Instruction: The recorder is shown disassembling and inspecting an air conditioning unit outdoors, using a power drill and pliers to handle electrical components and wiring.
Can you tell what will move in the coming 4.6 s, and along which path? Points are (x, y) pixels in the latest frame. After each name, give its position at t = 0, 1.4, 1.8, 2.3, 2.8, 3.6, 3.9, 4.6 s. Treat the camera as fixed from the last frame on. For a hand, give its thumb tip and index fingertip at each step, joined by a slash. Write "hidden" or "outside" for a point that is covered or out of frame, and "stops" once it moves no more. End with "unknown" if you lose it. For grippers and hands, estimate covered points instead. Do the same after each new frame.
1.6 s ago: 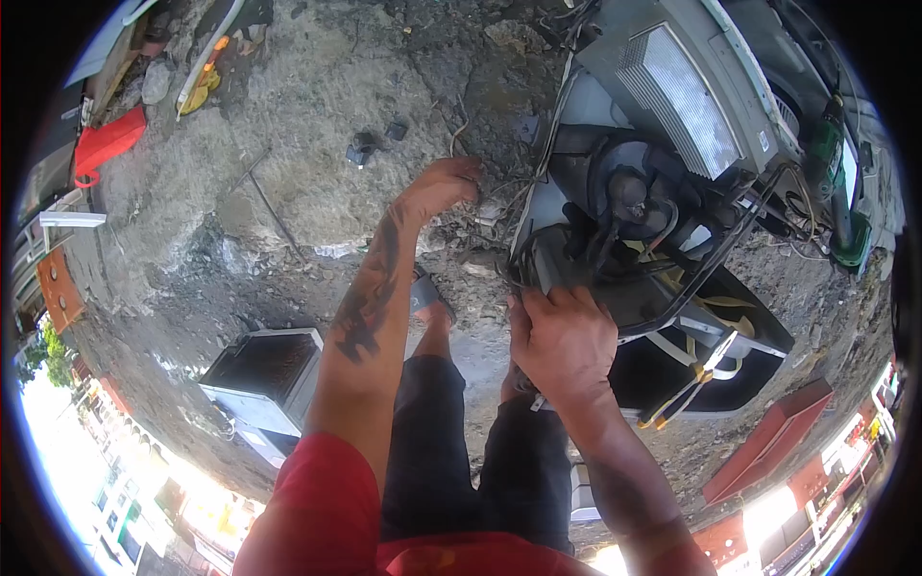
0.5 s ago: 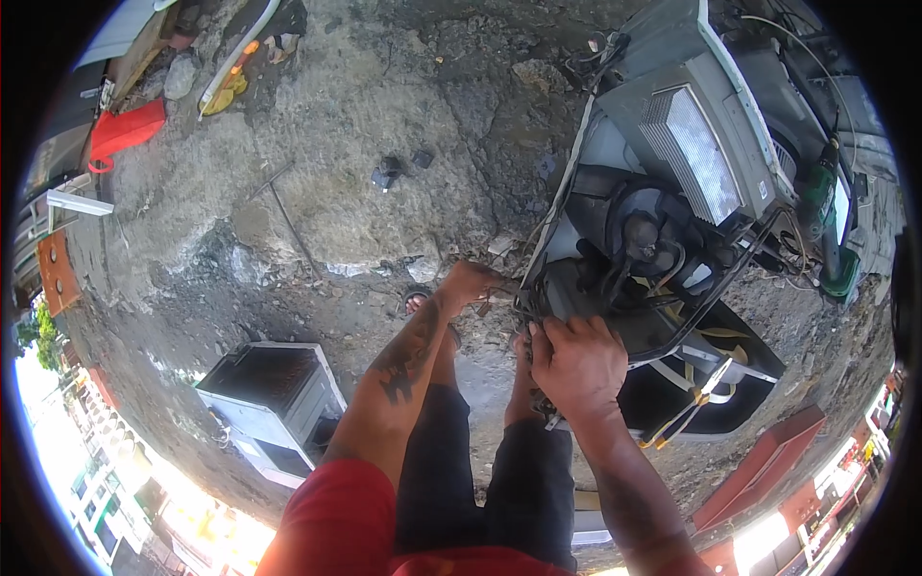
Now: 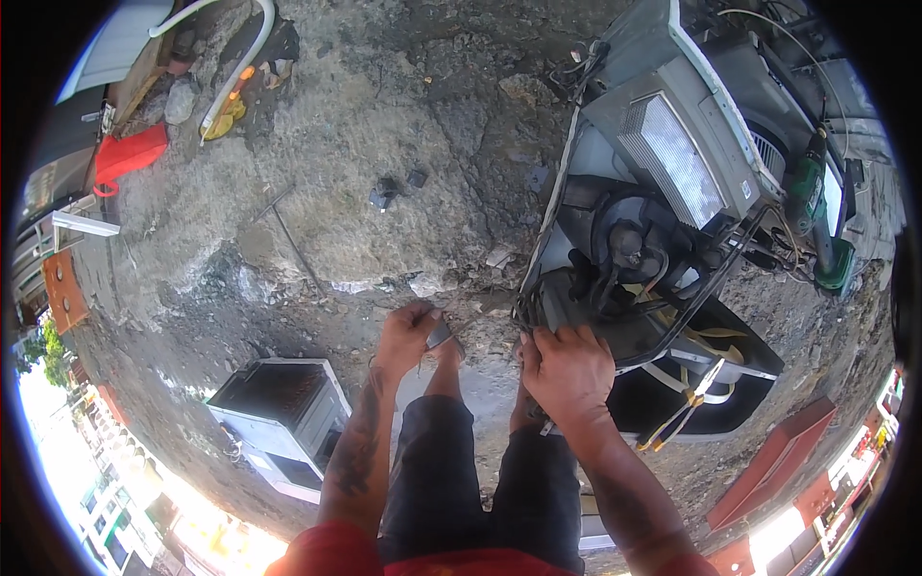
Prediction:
short bent copper tube: (451, 333) (579, 67) (578, 50) hidden hidden hidden hidden hidden
left hand: (437, 313)/(439, 318) (568, 4)/(572, 10) outside/(569, 8) (473, 168)/(456, 206) (478, 252)/(498, 251) (618, 274)/(628, 251) (625, 280)/(626, 261) (607, 318)/(609, 315)
right hand: (533, 338)/(545, 339) (526, 338)/(538, 341) (530, 339)/(543, 345) (530, 334)/(541, 328) (538, 332)/(544, 314) (694, 316)/(692, 305) (661, 299)/(672, 276) (652, 283)/(666, 271)

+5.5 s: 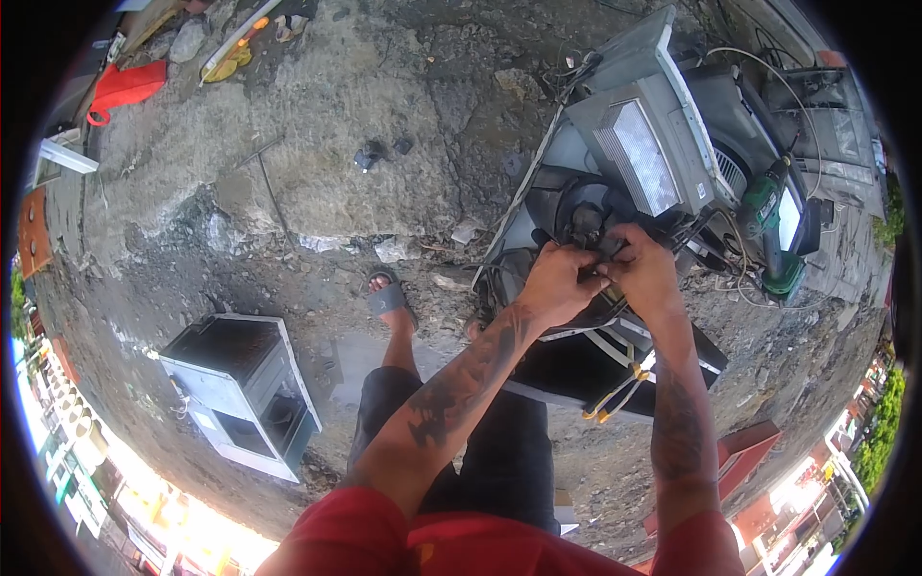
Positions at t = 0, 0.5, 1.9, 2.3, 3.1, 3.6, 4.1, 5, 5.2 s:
left hand: (605, 282)/(601, 268) (600, 273)/(596, 266) (606, 270)/(594, 259) (532, 224)/(537, 205) (569, 250)/(566, 258) (583, 234)/(586, 219) (590, 246)/(594, 233) (604, 264)/(622, 231) (622, 237)/(611, 221)
right hand: (607, 268)/(615, 243) (605, 268)/(608, 254) (667, 304)/(673, 294) (633, 304)/(638, 297) (655, 256)/(654, 274) (649, 257)/(650, 274) stops

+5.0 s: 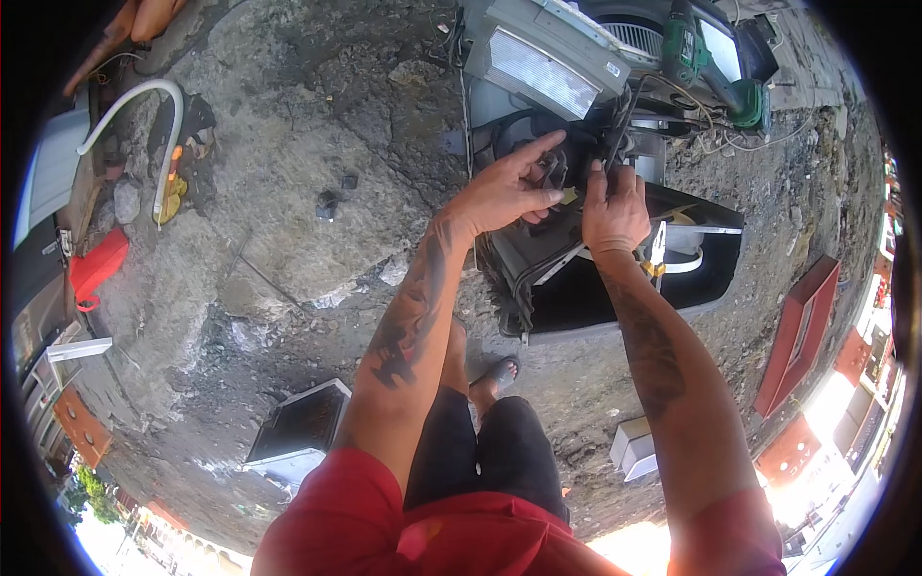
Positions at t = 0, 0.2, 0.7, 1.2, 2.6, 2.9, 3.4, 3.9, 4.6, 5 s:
left hand: (559, 188)/(562, 148) (562, 154)/(548, 144) (543, 158)/(547, 166) (558, 195)/(527, 168) (553, 185)/(536, 168) (560, 194)/(547, 173) (558, 196)/(553, 185) (563, 190)/(544, 187) (567, 188)/(548, 168) (557, 186)/(539, 174)
right hand: (597, 164)/(612, 176) (598, 163)/(612, 176) (597, 165)/(614, 179) (596, 167)/(612, 180) (593, 167)/(608, 177) (593, 169)/(608, 176) (595, 167)/(609, 177) (565, 172)/(602, 192) (584, 171)/(615, 161) (569, 173)/(587, 177)

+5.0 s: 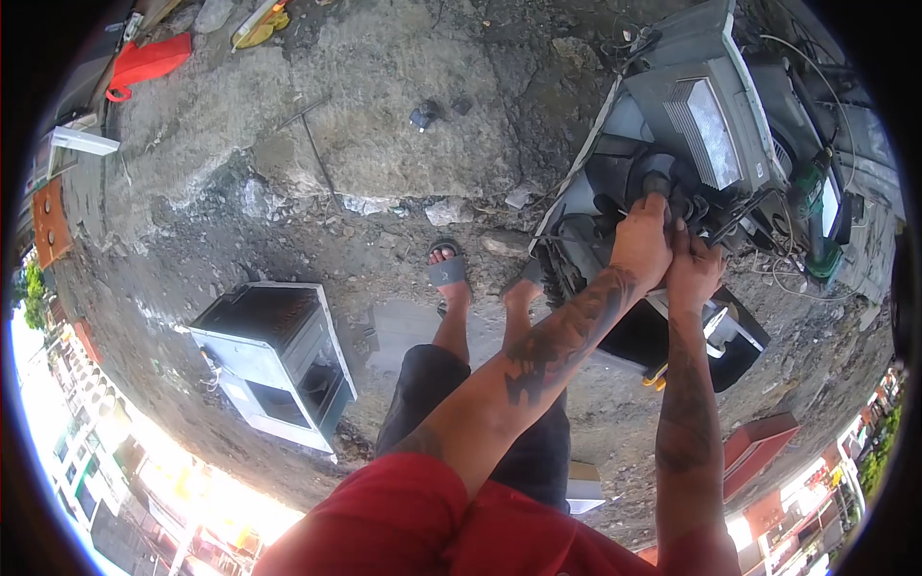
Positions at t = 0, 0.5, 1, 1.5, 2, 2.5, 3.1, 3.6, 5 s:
long thin copper tube: hidden (561, 241) (567, 254) (589, 169) (595, 173) (599, 185) (594, 192) (597, 190) (605, 185)
left hand: (665, 229)/(658, 210) (546, 223)/(542, 221) (551, 241)/(554, 242) (567, 207)/(573, 210) (563, 202)/(559, 199) (571, 209)/(572, 200) (561, 199)/(563, 194) (555, 208)/(559, 197) (579, 202)/(576, 182)

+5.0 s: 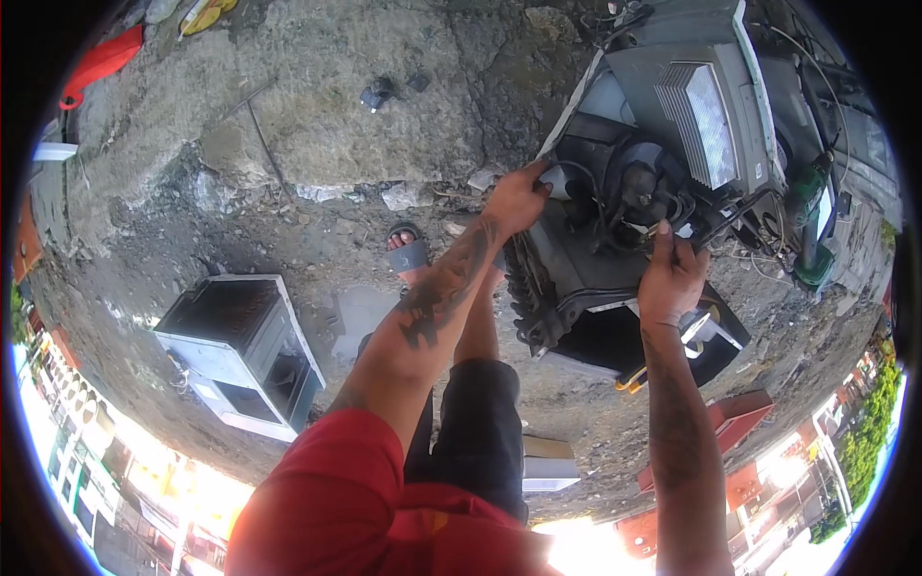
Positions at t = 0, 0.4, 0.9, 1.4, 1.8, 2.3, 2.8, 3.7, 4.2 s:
long thin copper tube: (576, 168) (582, 196) (570, 225) (546, 201) (579, 214) (575, 224) (540, 203) (554, 200) (561, 183)
left hand: (547, 187)/(544, 164) (557, 207)/(566, 191) (540, 226)/(551, 207) (647, 220)/(650, 211) (568, 191)/(572, 178) (558, 225)/(567, 204) (512, 213)/(503, 200) (531, 186)/(525, 183) (538, 178)/(533, 175)
right hand: (661, 225)/(666, 232) (656, 223)/(663, 229) (657, 232)/(665, 236) (662, 237)/(669, 239) (660, 233)/(670, 232) (640, 220)/(657, 226) (646, 229)/(665, 233) stops

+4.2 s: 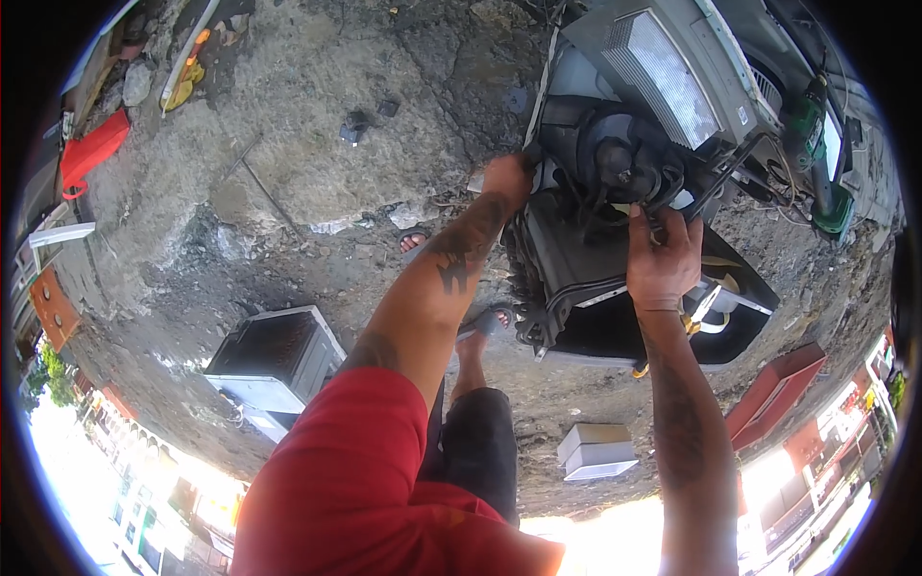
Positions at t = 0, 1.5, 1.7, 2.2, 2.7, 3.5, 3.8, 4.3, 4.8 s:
long thin copper tube: (556, 173) (564, 177) (560, 181) (565, 193) (571, 201) (550, 209) (555, 205) (515, 176) (491, 230)
left hand: (531, 172)/(527, 170) (556, 189)/(550, 183) (546, 196)/(553, 188) (559, 192)/(556, 183) (545, 210)/(549, 207) (531, 228)/(546, 213) (532, 222)/(536, 214) (503, 181)/(501, 169) (479, 257)/(475, 254)

